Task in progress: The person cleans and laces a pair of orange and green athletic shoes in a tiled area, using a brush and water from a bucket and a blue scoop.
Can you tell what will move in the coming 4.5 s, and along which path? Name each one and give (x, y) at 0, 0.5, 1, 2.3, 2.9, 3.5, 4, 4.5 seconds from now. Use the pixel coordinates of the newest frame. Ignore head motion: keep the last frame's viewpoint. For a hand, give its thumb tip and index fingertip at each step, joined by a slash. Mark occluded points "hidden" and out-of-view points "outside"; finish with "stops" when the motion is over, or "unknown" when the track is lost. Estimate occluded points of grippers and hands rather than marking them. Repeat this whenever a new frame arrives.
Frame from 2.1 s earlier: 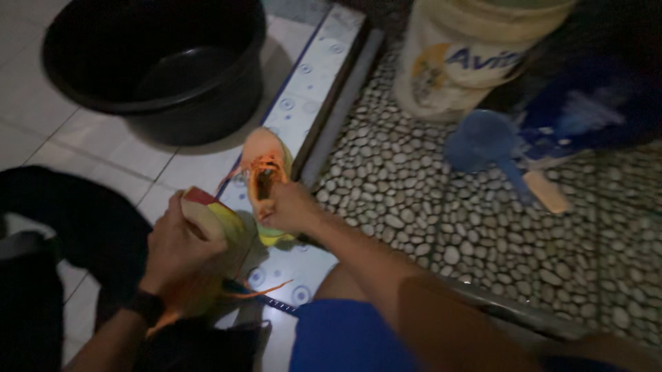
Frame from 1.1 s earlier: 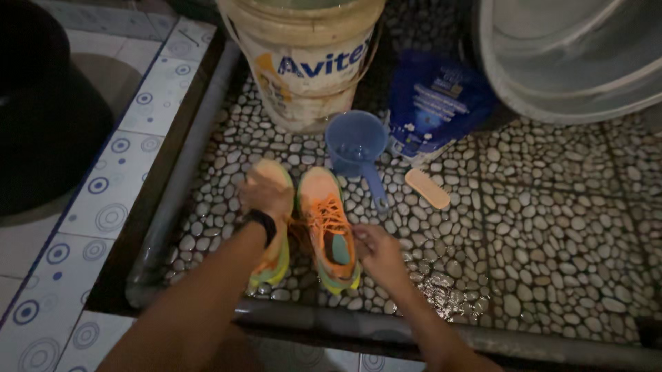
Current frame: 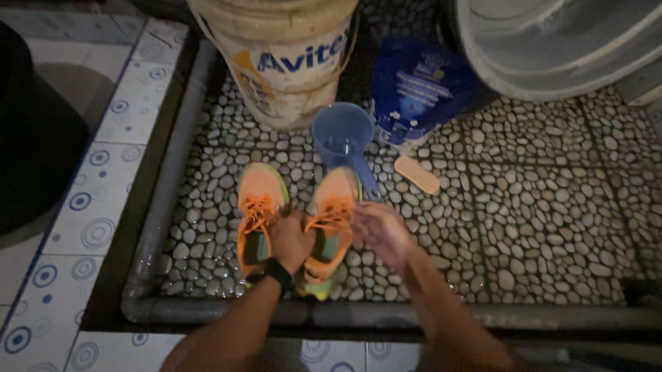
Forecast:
left hand: (312, 232)/(307, 226) (306, 232)/(298, 232) (316, 242)/(312, 226) (341, 235)/(339, 236) (348, 259)/(335, 247) (298, 216)/(290, 217) (208, 177)/(215, 182) (348, 253)/(343, 252)
right hand: (363, 208)/(355, 209) (375, 196)/(378, 207) (422, 195)/(427, 206) (345, 240)/(347, 236) (357, 230)/(351, 231) (355, 243)/(352, 243) (354, 240)/(353, 239) (352, 229)/(350, 233)

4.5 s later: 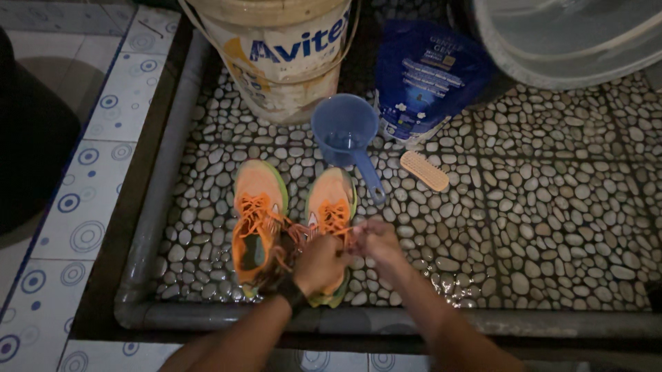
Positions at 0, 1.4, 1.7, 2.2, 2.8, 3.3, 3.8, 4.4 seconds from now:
left hand: (349, 253)/(344, 252) (334, 246)/(327, 245) (339, 248)/(328, 249) (333, 246)/(324, 250) (317, 234)/(317, 231) (283, 204)/(289, 217) (338, 250)/(330, 251) (332, 257)/(330, 252)
right hand: (354, 227)/(352, 231) (351, 242)/(351, 237) (411, 240)/(416, 242) (336, 255)/(337, 250) (382, 255)/(388, 242) (331, 263)/(341, 244) (340, 247)/(341, 248) (340, 255)/(349, 253)

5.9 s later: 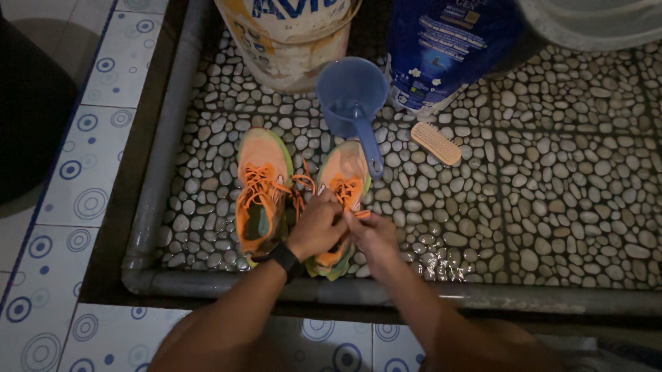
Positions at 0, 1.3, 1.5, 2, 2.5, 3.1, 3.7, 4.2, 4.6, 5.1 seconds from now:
right hand: (351, 214)/(346, 216) (347, 221)/(347, 220) (355, 222)/(357, 222) (420, 196)/(422, 195) (360, 214)/(367, 229) (352, 217)/(351, 221) (362, 215)/(357, 219) (361, 221)/(354, 219) (359, 220)/(361, 214) (358, 222)/(355, 219)

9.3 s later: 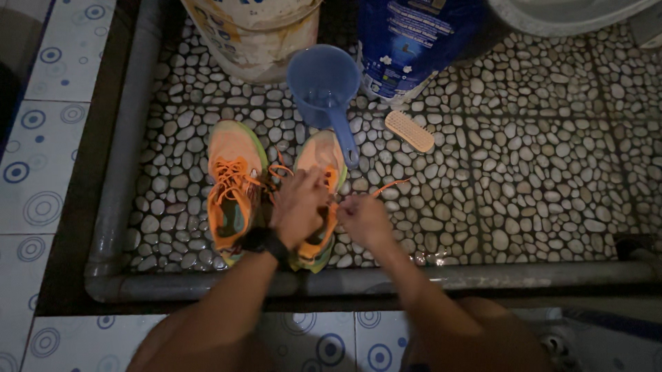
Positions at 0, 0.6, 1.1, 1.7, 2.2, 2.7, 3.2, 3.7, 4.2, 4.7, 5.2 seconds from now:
left hand: (318, 214)/(320, 205) (333, 209)/(337, 192) (311, 211)/(316, 181) (269, 180)/(258, 171) (323, 210)/(325, 204) (314, 222)/(324, 197) (323, 216)/(331, 210) (327, 205)/(327, 205) (254, 173)/(264, 166) (311, 197)/(308, 202) (309, 192)/(307, 192)
right hand: (337, 211)/(341, 212) (342, 207)/(342, 209) (342, 207)/(349, 209) (345, 208)/(348, 208) (343, 211)/(346, 208) (335, 212)/(349, 215) (336, 210)/(345, 211) (339, 210)/(339, 209) (340, 206)/(340, 183) (338, 212)/(318, 189) (330, 211)/(334, 200)

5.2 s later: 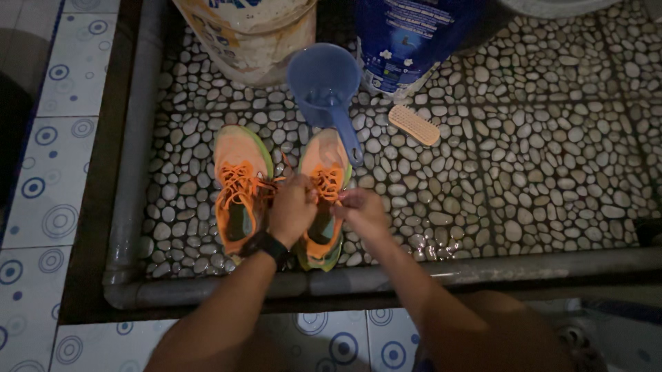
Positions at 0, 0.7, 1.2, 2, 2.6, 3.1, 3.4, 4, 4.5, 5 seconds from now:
left hand: (314, 193)/(312, 192) (325, 171)/(323, 158) (330, 200)/(328, 191) (316, 191)/(317, 191) (328, 204)/(331, 195) (305, 188)/(296, 165) (330, 201)/(326, 191) (339, 201)/(338, 195) (234, 168)/(236, 168) (289, 173)/(242, 131)
right hand: (336, 210)/(339, 199) (351, 186)/(351, 192) (509, 154)/(500, 157) (333, 212)/(339, 208) (339, 207)/(343, 205) (340, 205)/(342, 207) (343, 203)/(345, 205) (344, 201)/(346, 206) (341, 199)/(347, 208) (332, 202)/(335, 196)

